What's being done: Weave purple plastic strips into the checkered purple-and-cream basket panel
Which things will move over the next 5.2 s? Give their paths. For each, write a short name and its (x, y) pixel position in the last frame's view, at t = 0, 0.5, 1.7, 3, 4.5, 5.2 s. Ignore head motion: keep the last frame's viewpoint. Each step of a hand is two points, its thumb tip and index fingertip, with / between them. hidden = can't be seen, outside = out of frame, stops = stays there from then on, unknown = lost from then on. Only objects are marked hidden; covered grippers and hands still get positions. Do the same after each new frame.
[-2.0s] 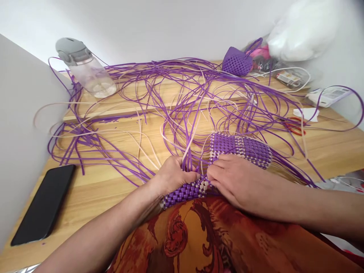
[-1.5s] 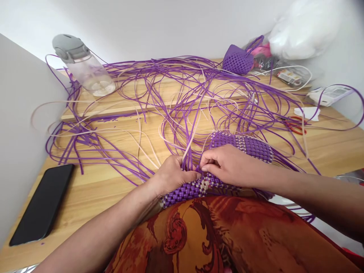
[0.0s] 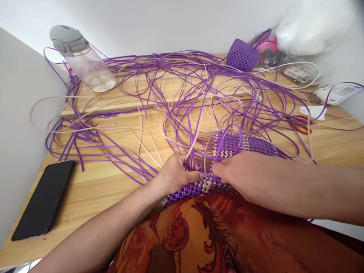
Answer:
purple-and-cream woven panel: (219, 167) (217, 173) (217, 174) (221, 168) (223, 172) (220, 174)
long purple plastic strip: (213, 167) (204, 160) (203, 157) hidden (264, 167) (203, 156)
right hand: (225, 177)/(225, 183) (211, 159)/(204, 164) (203, 165)/(199, 168) unknown

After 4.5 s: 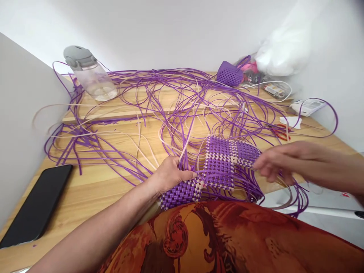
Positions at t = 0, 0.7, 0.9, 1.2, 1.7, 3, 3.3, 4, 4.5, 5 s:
long purple plastic strip: (247, 167) (196, 159) (206, 156) (221, 152) (253, 144) hidden hidden hidden (195, 166) (195, 166)
left hand: (196, 174)/(192, 174) (196, 175)/(194, 175) (196, 176)/(191, 175) (196, 176)/(189, 175) (195, 175)/(190, 174) (201, 175)/(199, 172) (198, 174)/(192, 174) (195, 174)/(195, 172) (194, 173)/(192, 173) (197, 176)/(196, 171)
right hand: (268, 159)/(260, 169) (192, 157)/(196, 157) unknown

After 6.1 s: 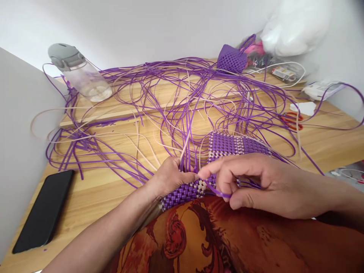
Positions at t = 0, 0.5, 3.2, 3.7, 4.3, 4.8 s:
purple-and-cream woven panel: (215, 168) (214, 169) (213, 172) (214, 171) (213, 179) (213, 175)
long purple plastic strip: (218, 192) (197, 170) (168, 144) (171, 149) (175, 156) (192, 144)
left hand: (199, 177)/(196, 173) (197, 176)/(196, 173) (198, 177)/(199, 166) (198, 177)/(198, 171) (197, 177)/(196, 170) (198, 176)/(199, 160)
right hand: (232, 201)/(231, 199) (202, 173)/(202, 170) (175, 156)/(169, 161) unknown

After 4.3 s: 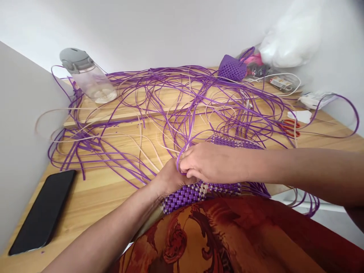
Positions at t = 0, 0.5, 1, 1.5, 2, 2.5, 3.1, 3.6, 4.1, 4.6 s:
purple-and-cream woven panel: (215, 182) (216, 178) (217, 180) (217, 180) (218, 182) (218, 183) (216, 182) (217, 180) (220, 178) (220, 175)
long purple plastic strip: (179, 158) (195, 146) (198, 152) (194, 141) (195, 162) (198, 170) (195, 170) (197, 173) (201, 176) (202, 188)
left hand: (200, 180)/(199, 173) (201, 178)/(201, 163) (201, 176)/(202, 166) (197, 173)/(198, 170) (197, 178)/(199, 176) (194, 180)/(198, 178) (193, 180)/(196, 179) (193, 183)/(198, 181) (200, 179)/(198, 174) (199, 180)/(195, 177)
right hand: (189, 170)/(194, 175) (185, 167)/(185, 170) (187, 167)/(186, 171) (185, 164)/(185, 166) (199, 165)/(200, 170) (204, 171)/(205, 176) (201, 176)/(203, 176) (203, 178)/(206, 178) (207, 175)/(208, 178) (207, 192)/(211, 190)

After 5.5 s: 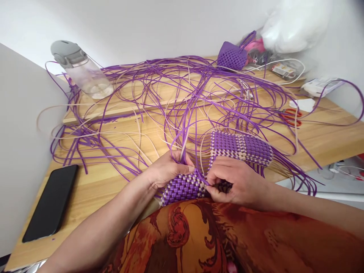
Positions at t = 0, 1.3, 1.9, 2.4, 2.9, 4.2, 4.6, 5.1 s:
long purple plastic strip: (204, 180) (201, 183) (200, 171) (197, 163) (191, 155) (199, 160) (204, 176) (201, 178)
left hand: (197, 170)/(193, 169) (199, 164)/(193, 166) (198, 165)/(195, 166) (194, 151)/(196, 162) (174, 144)/(172, 162) (199, 170)/(199, 168) (197, 168)/(196, 168) (199, 174)/(196, 174)
right hand: (208, 186)/(212, 186) (202, 193)/(210, 192) (199, 166)/(201, 166) (196, 172)/(201, 173) (195, 174)/(203, 177) (195, 163)/(200, 166) (209, 174)/(207, 173) (206, 185)/(205, 187)

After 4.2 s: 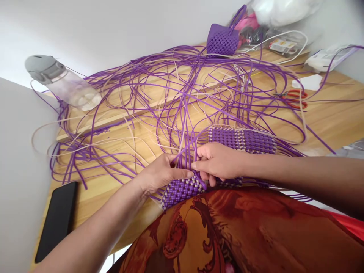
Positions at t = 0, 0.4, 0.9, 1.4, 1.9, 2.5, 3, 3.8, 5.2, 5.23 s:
purple-and-cream woven panel: (216, 167) (215, 162) (212, 165) (212, 168) (213, 168) (213, 170) (212, 178) (212, 175) (211, 171) (211, 171)
long purple plastic strip: (195, 163) (200, 181) (196, 185) (199, 190) (200, 191) (199, 186) (192, 148) (226, 159) (185, 155) (185, 155)
left hand: (194, 175)/(195, 171) (193, 172)/(193, 171) (195, 180)/(193, 178) (194, 178)/(194, 178) (197, 184)/(195, 184) (197, 184)/(193, 185) (197, 182)/(196, 181) (198, 179)/(194, 184) (186, 190)/(188, 177) (187, 190)/(190, 177)
right hand: (191, 167)/(196, 169) (205, 179)/(204, 177) (202, 192)/(202, 193) (206, 198)/(206, 201) (203, 203)/(211, 204) (200, 184)/(204, 189) (187, 153)/(191, 154) (188, 114)/(189, 114) (186, 164)/(190, 165) (186, 164)/(190, 166)

